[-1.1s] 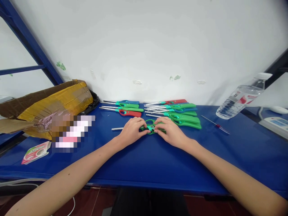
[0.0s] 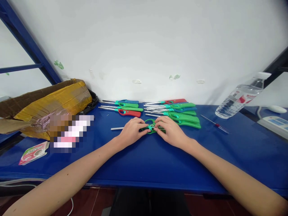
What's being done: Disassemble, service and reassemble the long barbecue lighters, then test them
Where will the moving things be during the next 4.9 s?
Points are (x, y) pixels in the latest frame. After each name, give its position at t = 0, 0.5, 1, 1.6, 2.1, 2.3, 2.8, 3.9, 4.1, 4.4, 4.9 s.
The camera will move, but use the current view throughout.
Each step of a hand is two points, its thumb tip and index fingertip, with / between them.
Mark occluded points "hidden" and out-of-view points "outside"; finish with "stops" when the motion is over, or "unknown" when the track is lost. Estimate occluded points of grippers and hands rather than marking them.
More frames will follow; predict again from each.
left hand: (150, 131)/(150, 127) (150, 131)/(150, 127) (150, 131)/(150, 128) (150, 131)/(152, 127) (150, 135)/(151, 129) (149, 134)/(151, 129) (149, 135)/(151, 131) (146, 133)/(145, 129) stops
right hand: (156, 128)/(155, 130) (156, 131)/(156, 131) (159, 130)/(158, 130) (159, 130)/(156, 132) (158, 132)/(157, 133) (158, 133)/(157, 134) (158, 134)/(156, 133) (155, 134)/(150, 128) stops

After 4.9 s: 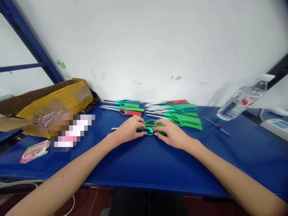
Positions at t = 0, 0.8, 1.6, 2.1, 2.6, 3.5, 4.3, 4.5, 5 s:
left hand: (147, 134)/(146, 131) (146, 134)/(147, 129) (149, 137)/(150, 131) (151, 139)/(153, 131) (152, 141)/(152, 134) (152, 141)/(151, 135) (151, 139)/(150, 134) stops
right hand: (156, 134)/(152, 131) (155, 133)/(152, 128) (156, 132)/(156, 130) (158, 132)/(158, 132) (158, 133)/(158, 134) (157, 138)/(156, 137) (158, 139)/(155, 135) stops

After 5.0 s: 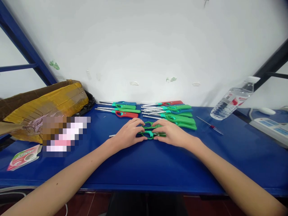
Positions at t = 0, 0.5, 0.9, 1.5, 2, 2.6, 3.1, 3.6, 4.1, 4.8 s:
left hand: (147, 139)/(144, 135) (147, 139)/(143, 135) (146, 138)/(142, 134) (144, 139)/(142, 136) (146, 140)/(143, 135) (147, 140)/(145, 136) (147, 140)/(146, 136) (147, 138)/(146, 135) (144, 132)/(145, 130) (145, 134)/(146, 130)
right hand: (155, 139)/(152, 135) (155, 139)/(152, 133) (155, 139)/(153, 134) (153, 141)/(152, 135) (152, 140)/(152, 136) (152, 141)/(152, 135) (152, 141)/(152, 135) (152, 138)/(152, 135) (154, 133)/(151, 129) (161, 124)/(159, 123)

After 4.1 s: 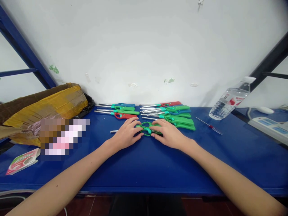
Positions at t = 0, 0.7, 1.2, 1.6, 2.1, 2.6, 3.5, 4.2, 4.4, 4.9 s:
green lighter casing half: (149, 125) (149, 125) (157, 125) (162, 110) (172, 115) (170, 121) (171, 119) (160, 117) (158, 122) (157, 124)
left hand: (143, 134)/(144, 131) (144, 135)/(145, 131) (150, 145)/(155, 132) (146, 134)/(150, 125) (142, 130)/(144, 124) (141, 132)/(142, 126) (136, 132)/(139, 131) stops
right hand: (153, 134)/(150, 130) (160, 125)/(158, 124) (159, 125)/(160, 124) (165, 111)/(164, 109) (164, 117)/(164, 111) (166, 111)/(157, 112) (170, 106)/(162, 111) (159, 117)/(156, 116) (156, 123)/(154, 117) (154, 127)/(153, 120)

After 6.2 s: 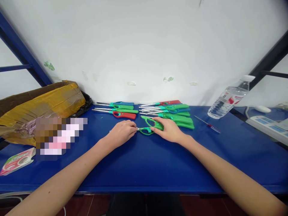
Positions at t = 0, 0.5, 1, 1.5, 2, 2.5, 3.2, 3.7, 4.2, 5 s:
green lighter casing half: (155, 124) (157, 121) (162, 112) (162, 113) (161, 115) (159, 118) (160, 116) (162, 113) (170, 117) (157, 117)
left hand: (136, 131)/(137, 132) (137, 130)/(139, 129) (140, 135)/(143, 130) (143, 142)/(149, 127) (141, 131)/(141, 118) (145, 134)/(145, 127) (144, 134)/(146, 128) (143, 134)/(145, 128) (143, 134)/(145, 129) (142, 135)/(143, 124)
right hand: (151, 128)/(151, 119) (153, 124)/(152, 117) (159, 116)/(158, 108) (161, 116)/(159, 106) (159, 119)/(157, 110) (157, 122)/(154, 114) (158, 121)/(155, 112) (159, 116)/(158, 109) (170, 103)/(161, 109) (157, 121)/(153, 113)

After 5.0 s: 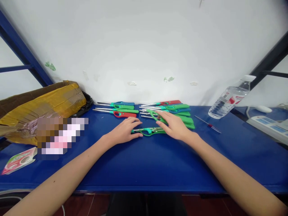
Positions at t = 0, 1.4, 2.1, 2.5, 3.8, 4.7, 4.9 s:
green long-nozzle barbecue lighter: (148, 131) (146, 132) (147, 133) (147, 130) (146, 126) stops
green lighter casing half: (158, 117) (151, 131) (152, 130) (152, 128) (153, 125) stops
left hand: (142, 135)/(144, 124) (138, 131)/(144, 130) (143, 134)/(143, 131) (143, 133)/(143, 129) (143, 130)/(143, 128) (140, 128)/(140, 126) (139, 128)/(139, 127)
right hand: (157, 121)/(154, 113) (148, 135)/(144, 130) (150, 132)/(148, 131) (151, 131)/(150, 129) (157, 129)/(154, 124) (158, 128)/(157, 125) (158, 129)/(158, 126)

